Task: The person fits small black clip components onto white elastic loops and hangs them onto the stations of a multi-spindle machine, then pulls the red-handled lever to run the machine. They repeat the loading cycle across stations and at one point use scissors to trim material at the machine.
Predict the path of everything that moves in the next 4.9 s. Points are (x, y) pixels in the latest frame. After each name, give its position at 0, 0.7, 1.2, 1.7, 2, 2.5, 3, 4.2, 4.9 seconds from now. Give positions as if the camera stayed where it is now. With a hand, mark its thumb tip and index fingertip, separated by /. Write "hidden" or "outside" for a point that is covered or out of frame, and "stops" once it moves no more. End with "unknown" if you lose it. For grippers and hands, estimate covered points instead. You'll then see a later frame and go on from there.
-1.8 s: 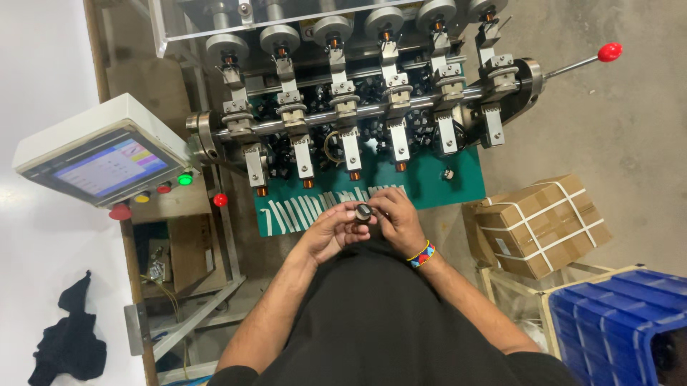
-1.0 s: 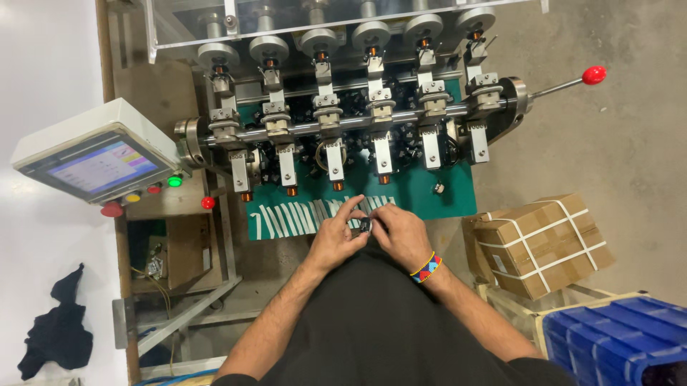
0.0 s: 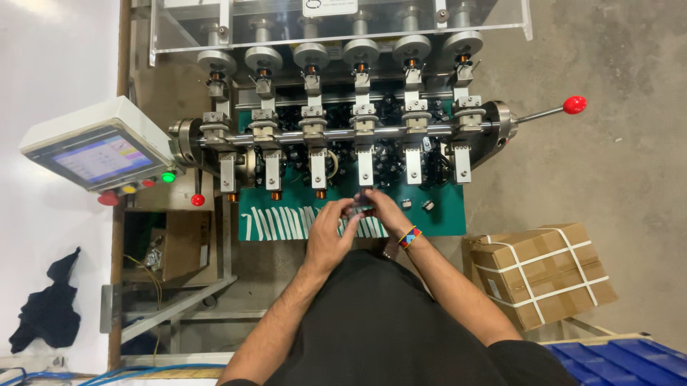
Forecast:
small black bobbin with copper coil: (362, 199) (312, 212) (313, 215) (331, 212) (348, 224) (337, 213) (323, 234) (341, 224) (357, 228)
white tape strip: hidden hidden hidden hidden hidden (380, 222) (379, 220) (349, 227) hidden
left hand: (357, 219)/(351, 201) (319, 223)/(317, 202) (321, 227)/(320, 208) (334, 222)/(334, 205) (346, 233)/(346, 218) (339, 222)/(335, 208) (324, 241)/(323, 226) (329, 224)/(339, 218) (357, 242)/(351, 201)
right hand: (366, 185)/(354, 192) (339, 230)/(335, 244) (335, 246)/(335, 248) (351, 236)/(353, 243) (360, 227)/(362, 231) (375, 221)/(372, 214) (371, 205)/(372, 199) (354, 227)/(356, 224) (363, 222)/(364, 216)

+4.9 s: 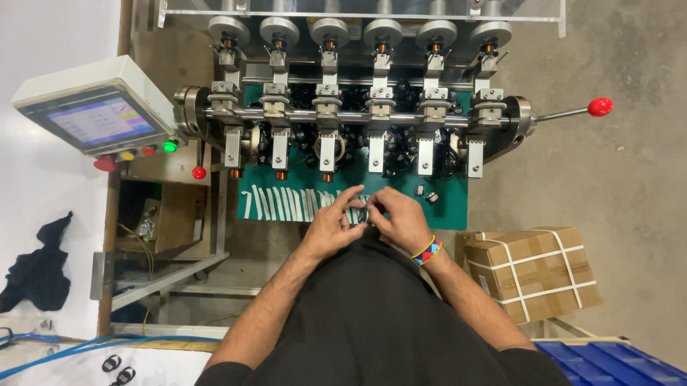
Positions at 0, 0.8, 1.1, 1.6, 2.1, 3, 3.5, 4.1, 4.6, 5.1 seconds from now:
small black bobbin with copper coil: (363, 214) (416, 200) stops
small black bobbin with copper coil: (327, 177) (327, 177) (327, 177) (328, 209) (322, 190) (340, 200) (323, 211) (334, 204) (348, 210) (355, 215)
white tape strip: hidden hidden (376, 207) (376, 207) (376, 207) (376, 207) (367, 208) (336, 211) hidden hidden
left hand: (361, 229)/(359, 186) (327, 162)/(325, 158) (306, 186)/(303, 187) (312, 220)/(316, 200) (323, 203)/(328, 182) (340, 211)/(338, 195) (323, 220)/(319, 203) (330, 213)/(333, 194) (335, 209)/(349, 203) (353, 228)/(357, 191)
right hand: (369, 208)/(370, 203) (403, 199)/(410, 190) (352, 197)/(352, 185) (338, 200)/(334, 223) (341, 219)/(334, 230) (358, 220)/(358, 215) (363, 203)/(364, 201) (339, 226)/(341, 221) (355, 208)/(357, 200) (363, 210)/(365, 204)

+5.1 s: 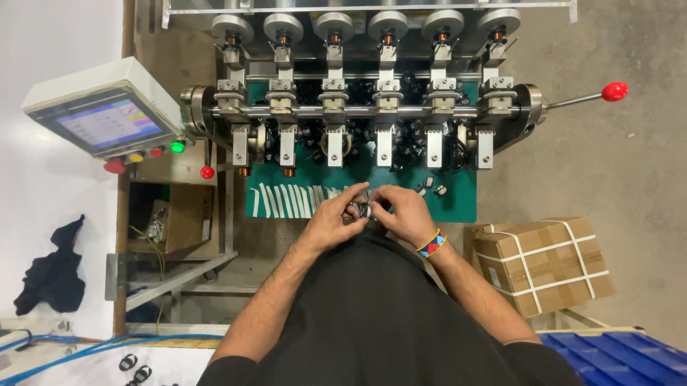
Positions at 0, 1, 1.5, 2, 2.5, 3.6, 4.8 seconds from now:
small black bobbin with copper coil: (364, 210) (408, 191) stops
small black bobbin with copper coil: (289, 172) (289, 172) (292, 180) (311, 200) (346, 223) (311, 205) (342, 208)
white tape strip: hidden hidden (367, 200) (367, 200) hidden (366, 202) (345, 210)
left hand: (362, 223)/(365, 186) (261, 171)/(259, 166) (293, 201)/(293, 188) (310, 211)/(315, 191) (342, 225)/(347, 209) (318, 215)/(315, 196) (340, 207)/(350, 196)
right hand: (372, 205)/(374, 199) (358, 193)/(357, 185) (300, 176)/(296, 190) (335, 193)/(329, 217) (357, 209)/(359, 212) (362, 196)/(362, 193) (358, 198)/(360, 186)

